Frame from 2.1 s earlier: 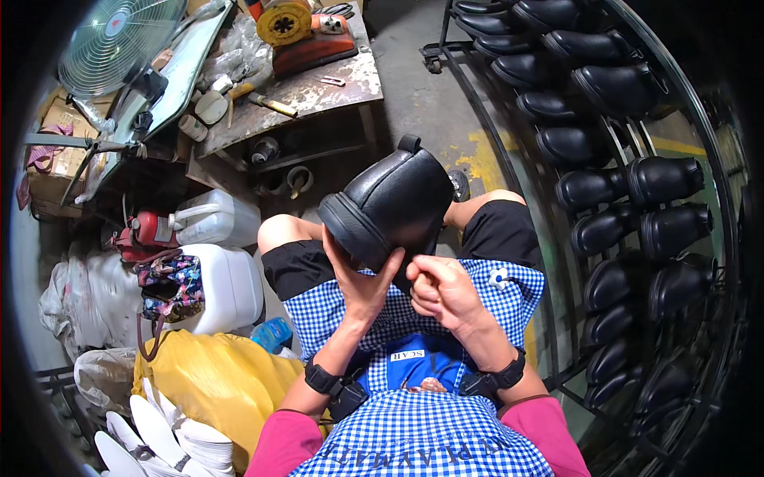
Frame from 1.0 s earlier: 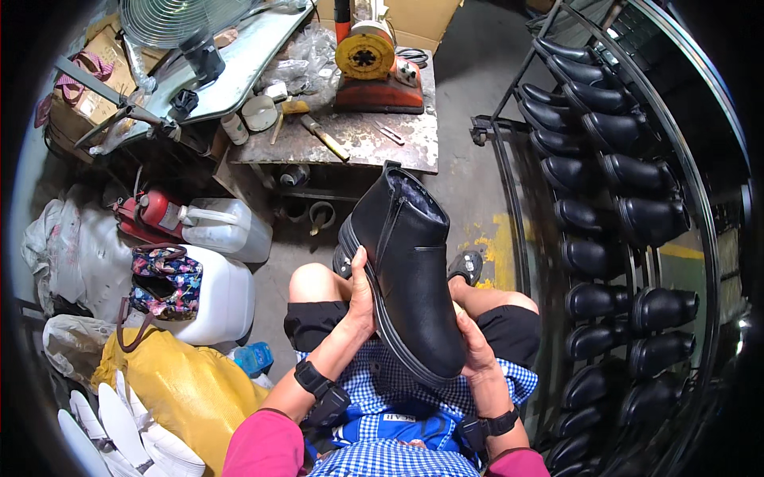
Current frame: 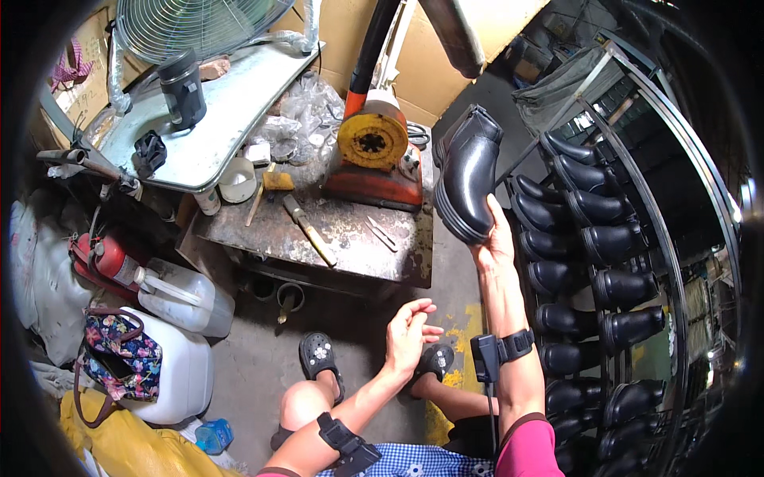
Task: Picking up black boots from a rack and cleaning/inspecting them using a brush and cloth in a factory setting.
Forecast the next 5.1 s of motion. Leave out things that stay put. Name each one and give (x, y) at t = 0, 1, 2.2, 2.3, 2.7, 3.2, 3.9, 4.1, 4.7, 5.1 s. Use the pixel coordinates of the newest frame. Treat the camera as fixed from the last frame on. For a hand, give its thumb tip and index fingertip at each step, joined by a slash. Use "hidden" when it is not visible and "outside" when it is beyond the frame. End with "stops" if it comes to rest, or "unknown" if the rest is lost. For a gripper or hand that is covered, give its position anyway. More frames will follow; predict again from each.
black leather ankle boot: (467, 171) (462, 135) (494, 444) (494, 457) (502, 464) (598, 474) outside outside outside outside
black leather ankle boot: (617, 472) (617, 472) (617, 472) (617, 472) (617, 472) (617, 472) (617, 472) (617, 472) (616, 468) outside
left hand: (421, 314)/(427, 302) (423, 317)/(431, 307) (482, 405)/(483, 401) (487, 413)/(481, 413) (378, 365)/(381, 361) (502, 437)/(495, 449) (490, 476)/(477, 476) outside (487, 476)/outside (493, 467)/(491, 468)
right hand: (490, 198)/(478, 194) (486, 159)/(470, 159) (521, 458)/(497, 435) (518, 468)/(493, 445) outside/(519, 462) outside outside outside (619, 460)/(619, 464) outside

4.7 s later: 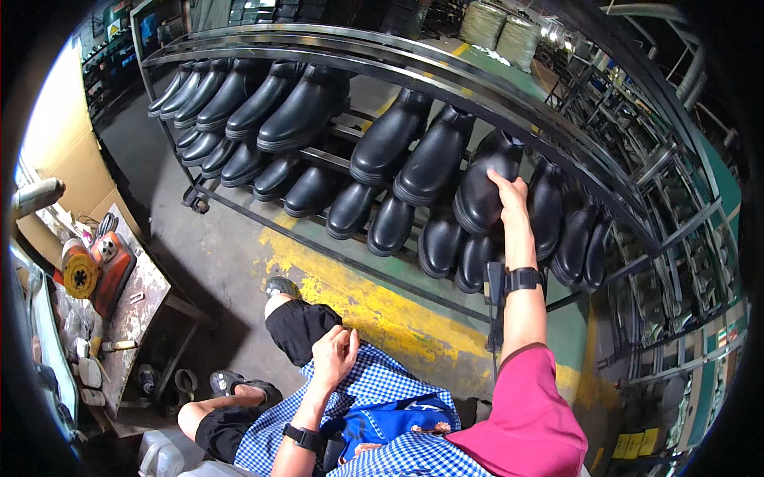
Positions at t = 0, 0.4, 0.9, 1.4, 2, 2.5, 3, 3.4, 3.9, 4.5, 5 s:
black leather ankle boot: (487, 182) (451, 237) (255, 369) (269, 385) (252, 371) (169, 289) (117, 208) (104, 190) (117, 201) (137, 218) (323, 186)
left hand: (354, 334)/(347, 346) (334, 327)/(343, 327) (253, 378)/(259, 365) (265, 395)/(270, 381) (248, 379)/(251, 367) (197, 328)/(205, 316) (247, 334)/(245, 328) (248, 330)/(245, 328) (246, 329)/(243, 328) (245, 332)/(242, 325) (245, 336)/(246, 330)
right hand: (489, 173)/(504, 172) (461, 258)/(474, 239) (280, 383)/(270, 363) (275, 395)/(291, 405) (264, 397)/(246, 350) (203, 316)/(198, 268) (132, 220)/(136, 181) (108, 198)/(117, 161) unknown

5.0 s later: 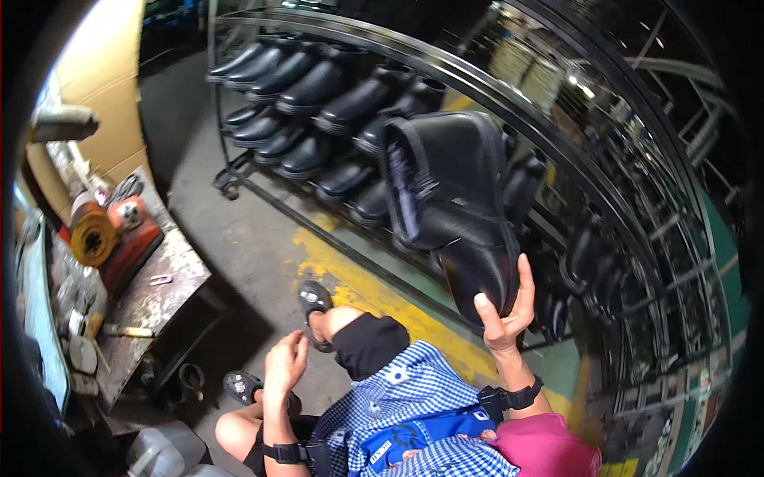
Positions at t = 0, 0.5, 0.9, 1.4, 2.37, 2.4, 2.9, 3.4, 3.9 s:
black leather ankle boot: (456, 209) (559, 257) (561, 245) stops
black leather ankle boot: (406, 110) (406, 110) (406, 110) (406, 110) (372, 342) (355, 345) (328, 392) (327, 399) (311, 408)
left hand: (304, 342)/(300, 335) (302, 347)/(298, 342) (298, 350)/(295, 346) (302, 352)/(297, 347) (306, 345)/(323, 326) (301, 348)/(316, 330) (302, 386)/(272, 383) (298, 393)/(275, 392) (258, 410)/(286, 387)
right hand: (480, 299)/(517, 259) (565, 282)/(571, 277) (552, 203)/(574, 190) (509, 184)/(528, 174) (410, 345)/(397, 324) (398, 358)/(382, 332) (339, 410)/(325, 397) (324, 397)/(325, 391) (332, 320)/(331, 320)

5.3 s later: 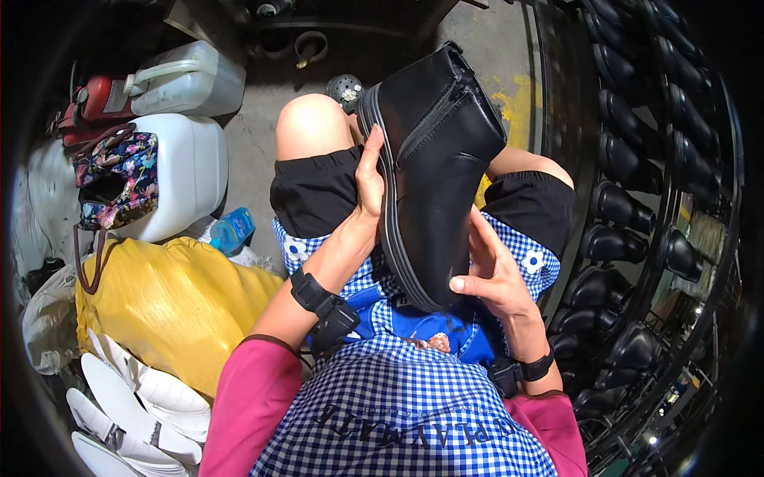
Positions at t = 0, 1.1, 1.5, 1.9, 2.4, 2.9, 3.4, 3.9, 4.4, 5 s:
black leather ankle boot: (430, 179) (417, 166) (418, 164) (416, 165) (415, 170) (423, 168) (431, 167) (485, 104) outside hidden
left hand: (370, 126)/(428, 121) (360, 122)/(418, 119) (361, 120)/(423, 120) (361, 119)/(422, 121) (360, 119)/(418, 122) (372, 125)/(426, 121) (382, 128)/(440, 129) (378, 132)/(417, 130) (388, 141)/(424, 145) (413, 148)/(438, 151)
right hand: (451, 288)/(461, 204) (443, 249)/(460, 191) (453, 246)/(465, 186) (452, 280)/(464, 196) (445, 293)/(461, 199) (459, 221)/(434, 202) (467, 228)/(439, 198) (519, 158)/(485, 143) (583, 14)/(559, 0) outside

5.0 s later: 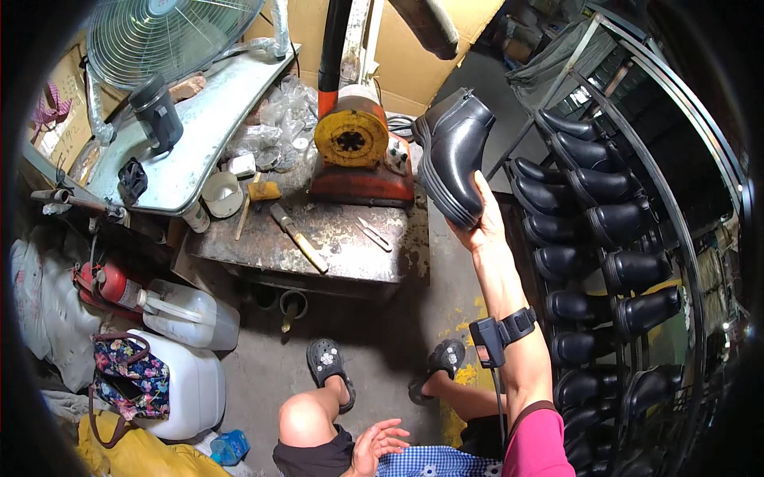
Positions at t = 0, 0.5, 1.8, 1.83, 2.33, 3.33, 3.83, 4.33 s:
black leather ankle boot: (455, 155) (438, 129) (466, 153) (467, 150) (459, 110) (466, 185) (443, 371) (434, 424)
left hand: (374, 427)/(397, 421) (380, 427)/(401, 420) (382, 426)/(399, 420) (383, 426)/(400, 420) (384, 424)/(400, 417) (379, 423)/(394, 417) (401, 428)/(393, 402) (403, 454)/(399, 444)
right hand: (478, 171)/(461, 173) (463, 136)/(448, 142) (492, 184)/(467, 186) (493, 181)/(468, 182) (481, 129)/(455, 128) (490, 226)/(460, 220) (481, 411)/(442, 400) (476, 453)/(444, 428)

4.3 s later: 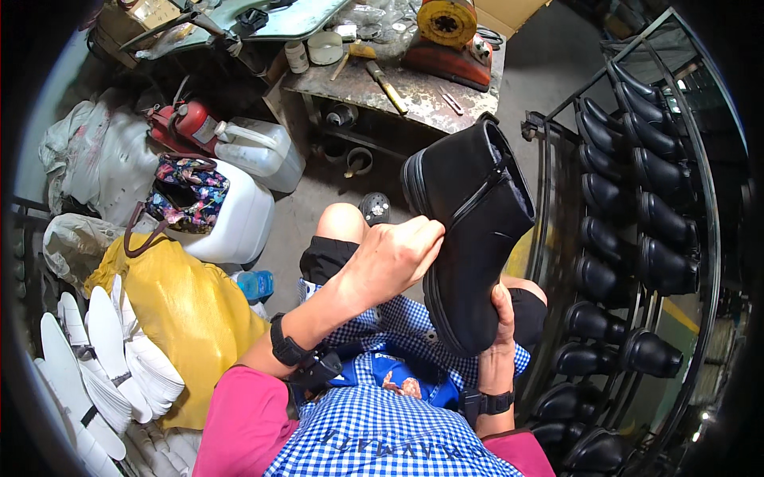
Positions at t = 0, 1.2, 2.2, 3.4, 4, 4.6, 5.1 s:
black leather ankle boot: (468, 233) (479, 244) (404, 254) (485, 270) (455, 267) (469, 267) (470, 270)
left hand: (435, 243)/(436, 229) (381, 234)/(381, 224) (369, 192)/(390, 188) (431, 233)/(442, 192) (362, 165)/(371, 183) (431, 205)/(434, 218) (434, 213)/(428, 223)
right hand: (495, 289)/(471, 263) (492, 295)/(467, 276) (446, 312)/(470, 261) (503, 328)/(515, 289) (480, 318)/(482, 282) (490, 318)/(503, 285) (484, 322)/(506, 292)

